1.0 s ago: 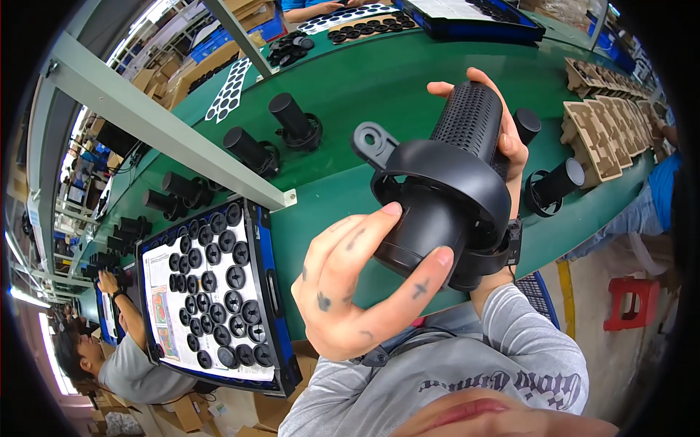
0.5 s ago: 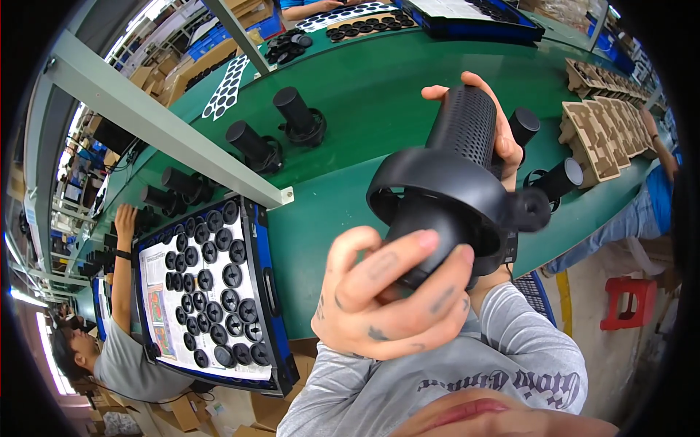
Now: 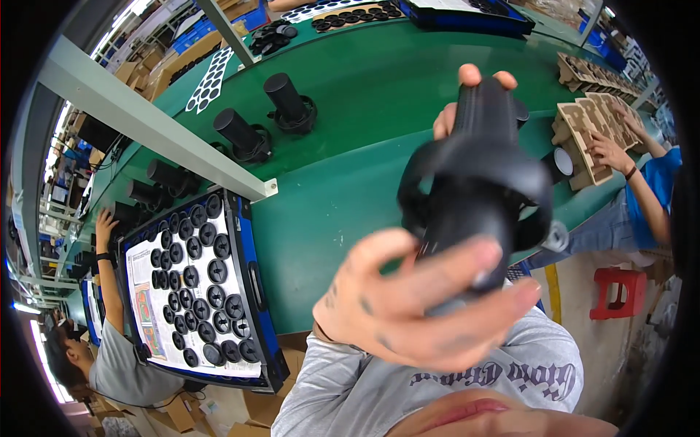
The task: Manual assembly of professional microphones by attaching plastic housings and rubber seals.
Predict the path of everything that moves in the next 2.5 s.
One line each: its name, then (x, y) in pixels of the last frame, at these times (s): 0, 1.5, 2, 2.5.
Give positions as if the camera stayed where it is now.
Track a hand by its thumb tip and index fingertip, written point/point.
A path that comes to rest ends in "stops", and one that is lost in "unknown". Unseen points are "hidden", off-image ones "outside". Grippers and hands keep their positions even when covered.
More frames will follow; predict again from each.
black microphone with ring mount: (477, 186) (474, 167) (473, 171) (462, 181)
black microphone with ring mount: (521, 115) (545, 43) (545, 48) (448, 37)
left hand: (467, 273)/(507, 301) (440, 239)/(488, 235) (426, 264)/(473, 231) (413, 218)/(444, 187)
right hand: (494, 135)/(488, 78) (556, 95)/(519, 53) (554, 95)/(515, 54) (486, 68)/(437, 70)

